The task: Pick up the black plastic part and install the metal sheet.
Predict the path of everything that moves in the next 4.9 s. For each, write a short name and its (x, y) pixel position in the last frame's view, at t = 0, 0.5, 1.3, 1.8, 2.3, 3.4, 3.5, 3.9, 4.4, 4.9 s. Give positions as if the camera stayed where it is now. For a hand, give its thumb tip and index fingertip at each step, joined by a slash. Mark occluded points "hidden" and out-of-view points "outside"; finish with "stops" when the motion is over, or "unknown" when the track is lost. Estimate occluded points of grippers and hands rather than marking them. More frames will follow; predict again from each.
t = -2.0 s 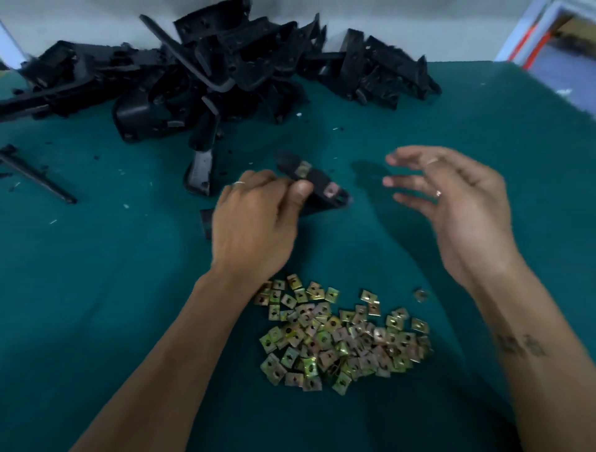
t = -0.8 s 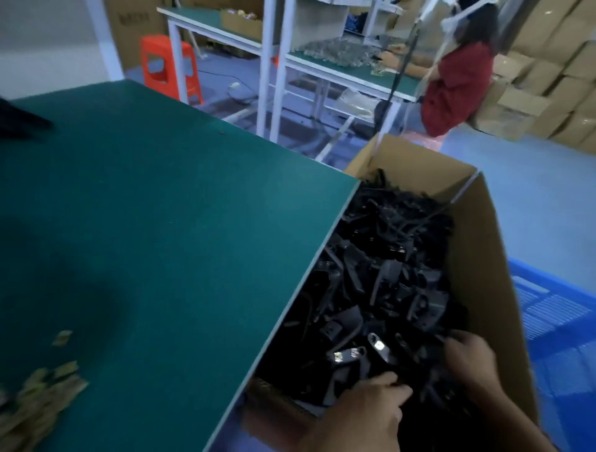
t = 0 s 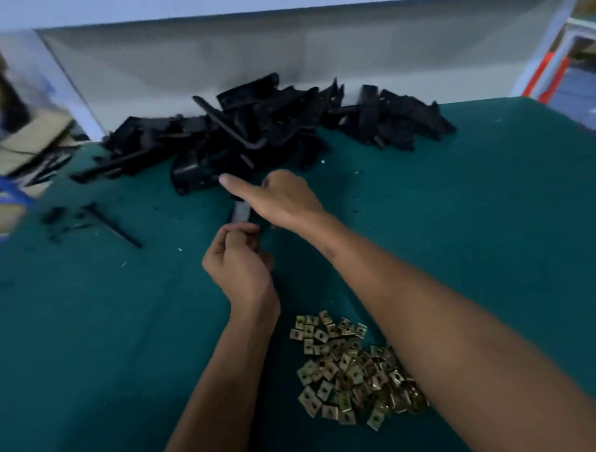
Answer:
black plastic bracket: (244, 203) (333, 190) (273, 243) (300, 266) (299, 260) (294, 260) (295, 260) (297, 265) (302, 271) (296, 271)
brass metal clip: (450, 332) (450, 332) hidden hidden (344, 243) (332, 244) (334, 246) (339, 253) stops
brass metal clip: (360, 330) (360, 330) (360, 330) (360, 330) (360, 330) (360, 330) (360, 330) (370, 295) (350, 226) (345, 230)
left hand: (244, 240)/(256, 237) (301, 234)/(291, 208) (290, 233)/(290, 214) (328, 240)/(324, 236) (332, 242)/(312, 234) (308, 220)/(299, 237) (311, 221)/(303, 237) (316, 226)/(312, 240) (321, 235)/(321, 241) (318, 235)/(320, 239)
right hand: (223, 179)/(258, 206) (338, 181)/(344, 171) (453, 336)/(446, 330) (343, 235)/(333, 232) (351, 245)/(345, 234) (381, 312)/(367, 300) (374, 343)/(363, 326) (376, 305)/(379, 300) (349, 229)/(344, 220) (364, 228)/(360, 226)

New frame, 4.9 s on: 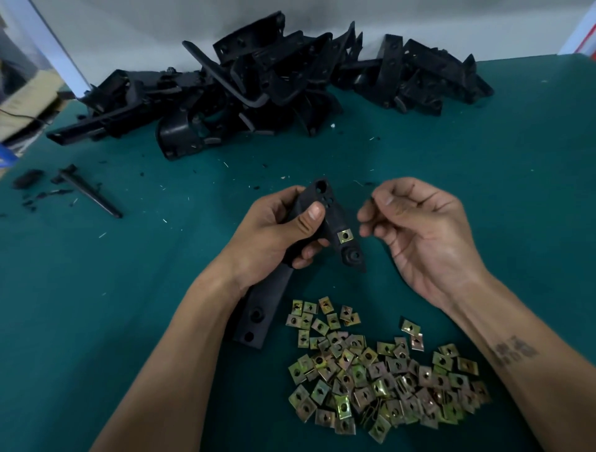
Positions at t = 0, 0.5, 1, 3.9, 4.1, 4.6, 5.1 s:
black plastic bracket: (424, 95) (424, 95) (424, 95) (424, 95) (424, 95) (453, 65) (311, 162)
brass metal clip: (346, 236) (349, 246) (351, 249) hidden hidden hidden hidden
left hand: (320, 208)/(324, 213) (335, 217)/(332, 217) (330, 221)/(331, 222) (295, 199)/(318, 189) (305, 195)/(327, 202) (313, 196)/(328, 201) (314, 181)/(311, 158)
right hand: (377, 201)/(372, 199) (360, 214)/(347, 199) (354, 213)/(354, 209) outside (447, 140)/(452, 123) (476, 69)/(468, 95) (354, 115)/(336, 141)

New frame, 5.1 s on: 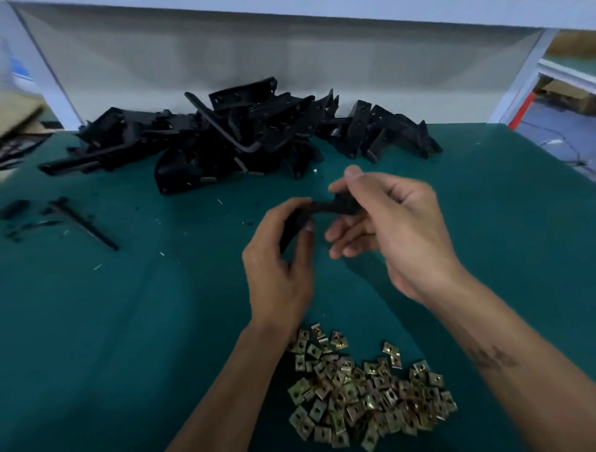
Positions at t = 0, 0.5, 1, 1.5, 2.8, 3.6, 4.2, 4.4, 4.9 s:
black plastic bracket: (312, 210) (319, 222) (273, 273) (283, 276) (284, 266) (282, 264) (284, 269) (284, 269) (279, 269)
brass metal clip: (389, 349) (389, 349) (389, 349) (401, 277) (331, 242) (331, 240) (332, 244) stops
left hand: (311, 223)/(309, 205) (332, 219)/(323, 195) (290, 237)/(298, 233) (318, 250)/(310, 240) (316, 240)/(301, 231) (312, 238)/(300, 233) (327, 241)/(304, 232) (323, 240)/(305, 230) (309, 244)/(298, 231)
right hand: (347, 177)/(331, 194) (345, 227)/(347, 252) (397, 351)/(391, 340) (409, 281)/(409, 282) (337, 238)/(341, 240) (338, 240)/(347, 247) (347, 223)/(341, 247) (346, 225)/(340, 249) (345, 242)/(343, 247)

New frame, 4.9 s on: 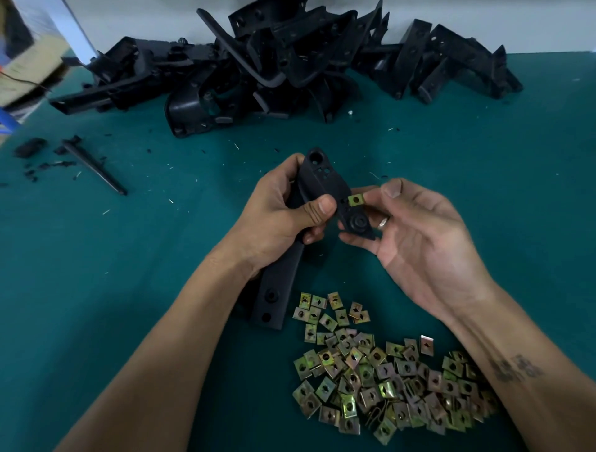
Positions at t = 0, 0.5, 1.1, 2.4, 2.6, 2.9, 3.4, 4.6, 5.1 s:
black plastic bracket: (294, 226) (297, 227) (297, 230) (308, 241) (307, 241) (309, 242) (308, 243) outside outside
brass metal clip: (356, 199) (349, 206) (354, 213) (366, 243) (366, 243) (367, 245) (367, 244) outside hidden
brass metal clip: (356, 310) (356, 310) (366, 298) (375, 194) (369, 196) (369, 199) (367, 200) outside hidden
left hand: (332, 198)/(321, 182) (331, 194)/(323, 183) (332, 191)/(328, 185) (351, 215)/(352, 204) stops
right hand: (377, 197)/(374, 204) (385, 225)/(365, 218) (368, 311)/(376, 301) (383, 205)/(382, 188) (373, 208)/(374, 194) (374, 207)/(377, 207) (371, 202)/(380, 205) outside outside

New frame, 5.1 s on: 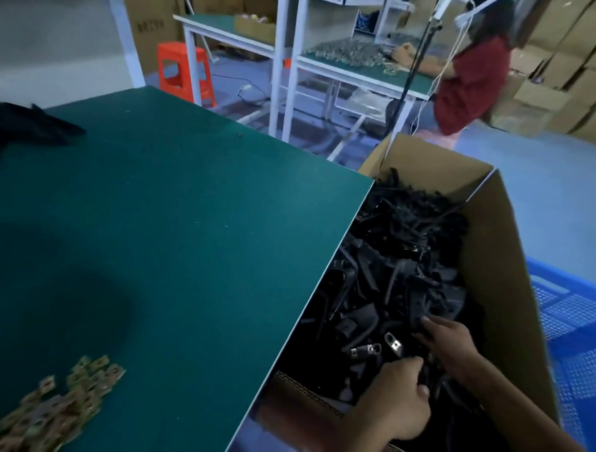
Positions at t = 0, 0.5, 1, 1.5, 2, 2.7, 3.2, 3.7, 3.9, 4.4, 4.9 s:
left hand: (423, 380)/(423, 362) outside outside outside outside outside outside outside outside outside outside
right hand: (419, 323)/(415, 321) (309, 221)/(297, 220) outside outside outside outside outside outside outside outside outside

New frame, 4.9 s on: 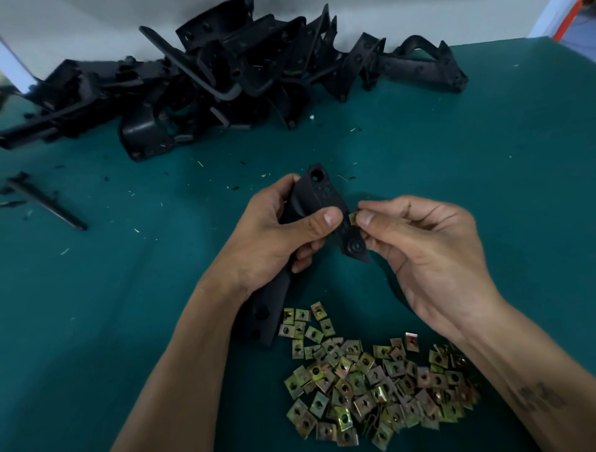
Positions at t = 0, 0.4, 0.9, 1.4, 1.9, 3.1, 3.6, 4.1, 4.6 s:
black plastic bracket: (292, 240) (287, 238) (289, 236) (291, 237) (284, 237) (299, 255) stops
brass metal clip: (354, 219) (350, 216) (356, 215) (345, 220) (341, 218) (359, 252) stops
brass metal clip: (319, 310) (319, 310) (319, 310) (319, 310) (319, 310) (382, 205) (384, 200) (367, 211) (364, 206)
left hand: (339, 212)/(320, 209) (334, 208)/(319, 206) (337, 206)/(318, 202) (337, 209)/(318, 204) (328, 205)/(317, 201) (350, 226)/(346, 222) (351, 228)/(345, 226) (355, 232)/(350, 227) (353, 233)/(349, 227)
right hand: (365, 223)/(361, 215) (359, 224)/(358, 216) (360, 216)/(362, 209) (351, 219)/(353, 217) (338, 247)/(346, 233) (384, 215)/(379, 202) (395, 204)/(388, 196) (375, 214)/(372, 204) (369, 213)/(366, 201)

